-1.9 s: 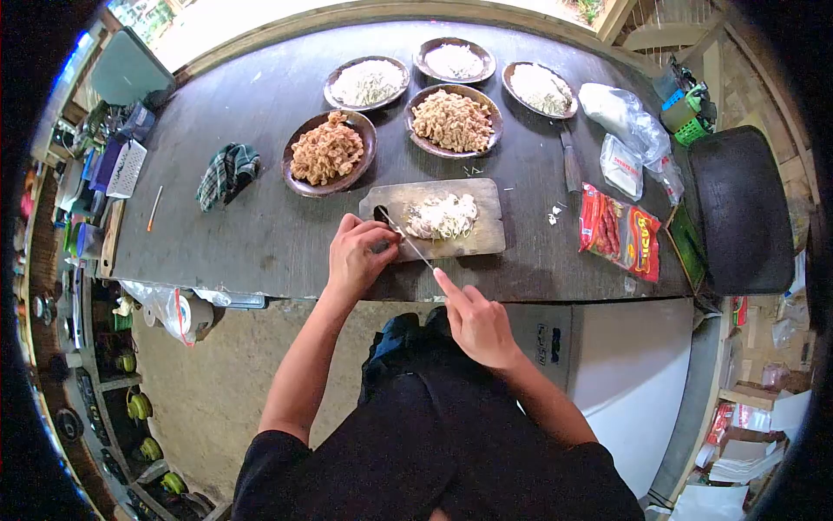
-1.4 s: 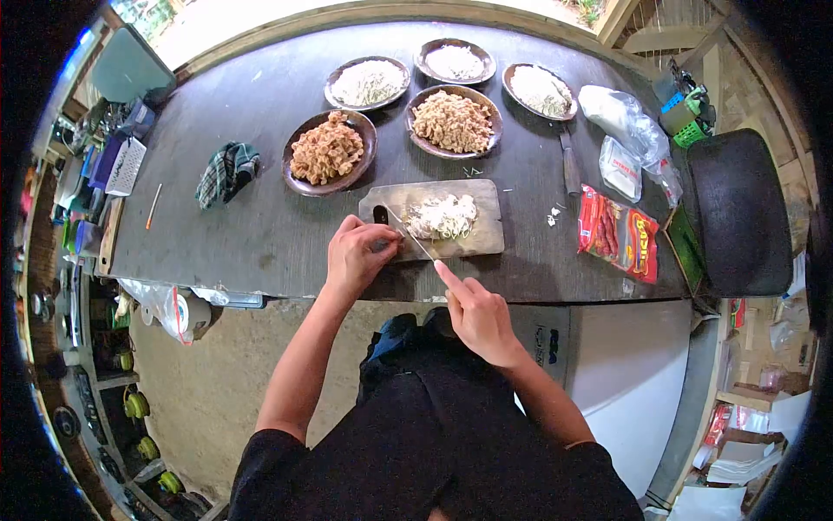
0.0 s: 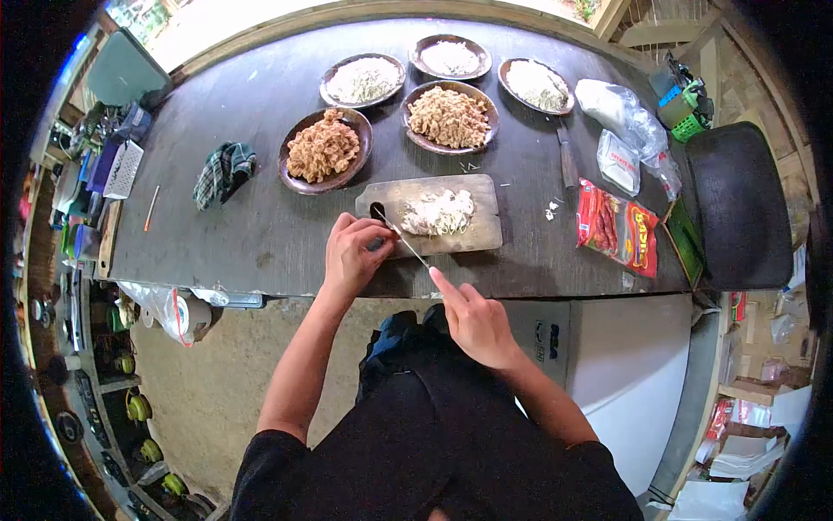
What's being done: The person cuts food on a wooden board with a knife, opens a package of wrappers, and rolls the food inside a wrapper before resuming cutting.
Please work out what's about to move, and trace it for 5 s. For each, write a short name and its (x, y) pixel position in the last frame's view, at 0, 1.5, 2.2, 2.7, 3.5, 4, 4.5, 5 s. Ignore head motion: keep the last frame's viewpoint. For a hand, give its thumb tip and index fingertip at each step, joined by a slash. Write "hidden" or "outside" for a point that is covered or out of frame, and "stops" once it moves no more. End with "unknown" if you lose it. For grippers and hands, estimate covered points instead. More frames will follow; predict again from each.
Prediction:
right hand: (449, 304)/(437, 266) (446, 297)/(432, 260) (452, 287)/(433, 253) (449, 299)/(435, 264) (445, 293)/(432, 258) (446, 299)/(433, 263) (450, 299)/(440, 262) (445, 292)/(432, 257)

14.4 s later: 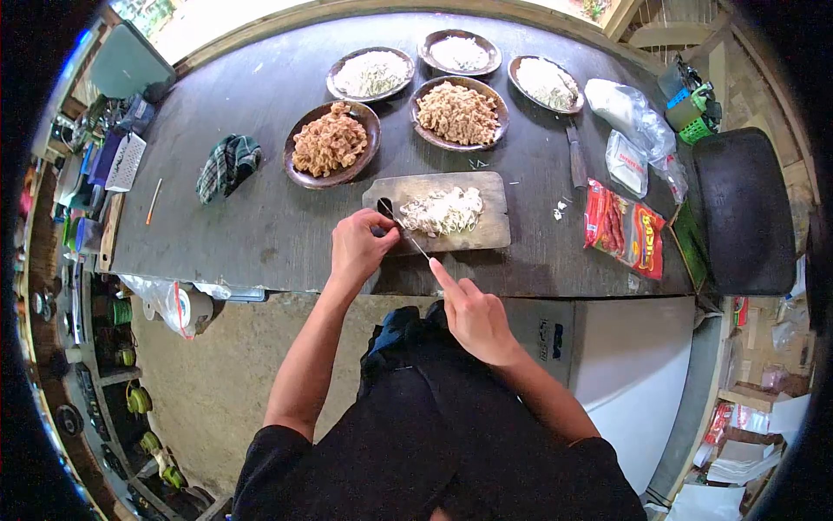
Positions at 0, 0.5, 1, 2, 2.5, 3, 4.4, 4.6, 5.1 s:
green-handled kitchen knife: (424, 253) (433, 253) (426, 252) (441, 245) (469, 237) (452, 252) (540, 210) (544, 223) (544, 223)
pile of chopped pale food: (444, 211) (444, 211) (444, 211) (444, 211) (457, 210) (462, 199) stops
left hand: (394, 230)/(387, 227) (395, 230)/(390, 227) (395, 230)/(390, 225) (403, 228)/(398, 223) (432, 215)/(426, 213) (404, 232)/(400, 210) (486, 216)/(485, 207) (535, 201)/(536, 193) (623, 183)/(625, 179)
right hand: (448, 297)/(436, 258) (453, 295)/(443, 256) (447, 295)/(436, 254) (457, 287)/(452, 248) (477, 277)/(477, 236) (468, 294)/(462, 260) (541, 247)/(555, 227) (575, 237)/(584, 221) (638, 188)/(635, 180)

